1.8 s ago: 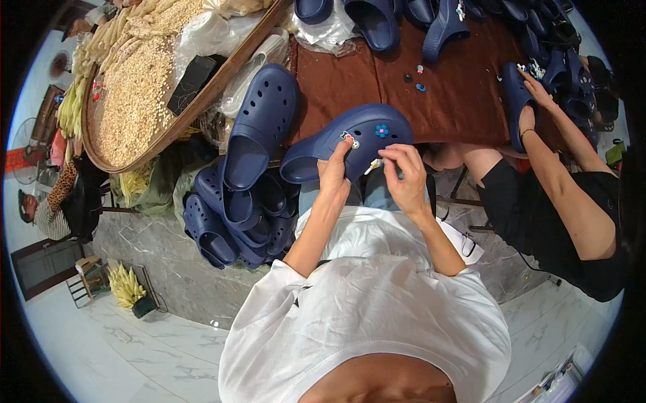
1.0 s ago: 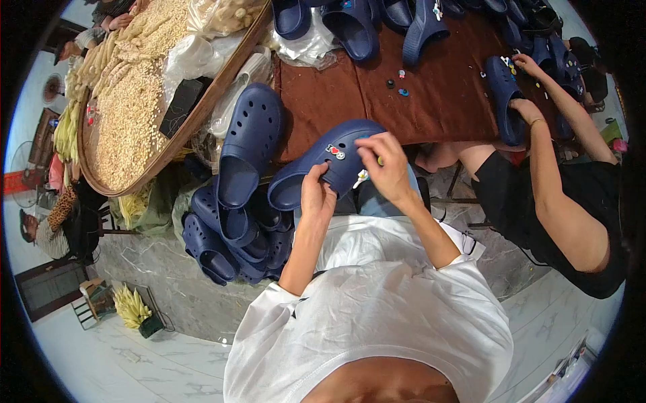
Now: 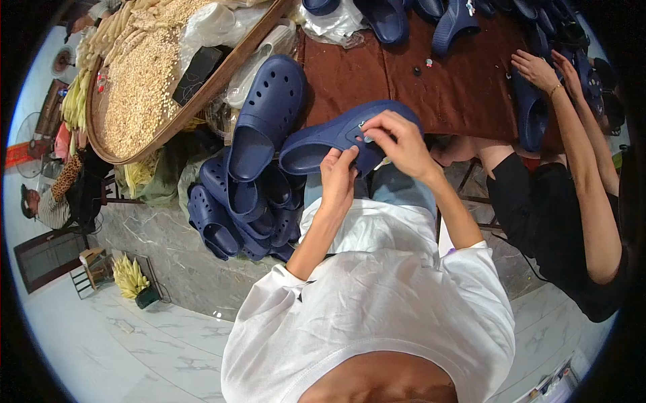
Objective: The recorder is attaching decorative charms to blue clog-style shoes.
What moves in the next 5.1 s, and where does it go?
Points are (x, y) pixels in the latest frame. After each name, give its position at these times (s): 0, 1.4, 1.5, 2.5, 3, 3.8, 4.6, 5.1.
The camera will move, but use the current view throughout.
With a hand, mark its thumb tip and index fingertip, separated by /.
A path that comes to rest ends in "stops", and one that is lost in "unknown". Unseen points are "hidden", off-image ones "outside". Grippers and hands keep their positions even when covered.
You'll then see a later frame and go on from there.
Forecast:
navy clog decorated with charms: (345, 137) (347, 102) (348, 99) (346, 98) (339, 113) (341, 125) (336, 137) (336, 132)
blue and pink charm: (366, 139) (334, 81) (335, 80) (334, 98) (333, 108) (338, 112) (344, 123) (333, 123)
dark green and yellow charm: (417, 71) (417, 71) (417, 71) (418, 80) (418, 85) (384, 89) (386, 101) (382, 100)
left hand: (354, 146)/(356, 137) (330, 83)/(330, 84) (330, 81)/(331, 82) (315, 86)/(322, 88) (334, 114)/(337, 107) (352, 118)/(351, 112) (358, 132)/(355, 123) (348, 135)/(345, 123)
right hand: (374, 128)/(371, 127) (419, 127)/(416, 122) (417, 125)/(415, 119) (404, 79)/(402, 64) (422, 82)/(413, 74) (389, 89)/(385, 80) (389, 101)/(382, 83) (384, 104)/(380, 82)

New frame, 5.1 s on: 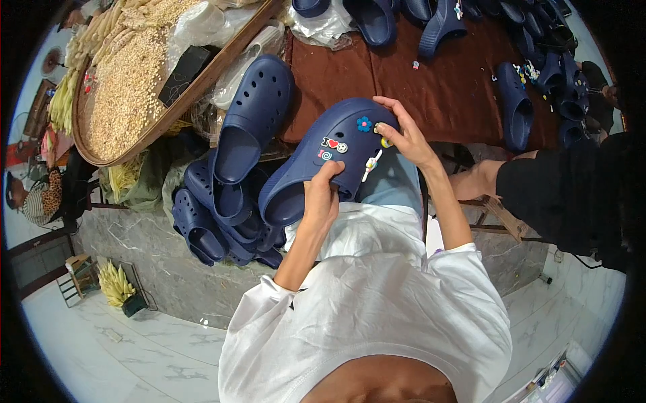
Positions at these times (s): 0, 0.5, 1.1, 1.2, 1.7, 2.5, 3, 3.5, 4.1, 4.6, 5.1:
navy clog decorated with charms: (327, 159) (323, 147) (317, 141) (314, 143) (299, 149) (293, 154) (288, 148) (297, 129) (319, 110) (322, 107) (365, 67)
blue and pink charm: (325, 155) (311, 148) (313, 144) (312, 145) (316, 144) (315, 150) (312, 151) (297, 129) (304, 118) (303, 117) (333, 94)
dark green and yellow charm: (378, 129) (365, 119) (364, 119) (365, 121) hidden hidden hidden (344, 101) (338, 75) (337, 73) (360, 37)
small white and pink charm: (416, 64) (416, 64) (410, 75) (406, 76) (330, 125) (326, 133) (318, 123) (311, 113) (311, 99) (311, 98) (335, 70)
left hand: (340, 164)/(336, 150) (329, 151)/(326, 140) (326, 146)/(327, 138) (324, 146)/(326, 138) (324, 146)/(327, 137) (326, 158)/(323, 142) (324, 159)/(319, 142) (310, 134)/(318, 122) (337, 123)/(337, 115) (338, 119)/(345, 119) (378, 105)/(380, 108)
right hand: (378, 129)/(373, 103) (404, 88)/(405, 78) (408, 75)/(409, 66) (403, 78)/(405, 68) (338, 134)/(331, 120) (331, 133)/(329, 107) (328, 136)/(323, 110) (356, 92)/(354, 85) (350, 121)/(356, 102) (347, 149)/(358, 122) (366, 149)/(381, 123)

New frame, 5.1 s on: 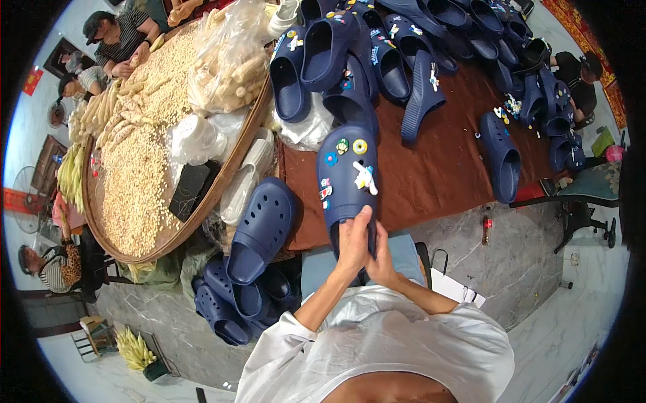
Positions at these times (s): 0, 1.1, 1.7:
navy clog decorated with charms: (349, 186) (388, 71) (388, 71)
left hand: (366, 214)/(369, 212) (339, 223)/(338, 211) (271, 259)/(249, 253)
right hand: (363, 248)/(373, 220) (385, 136)/(392, 116) (366, 194)/(363, 183)

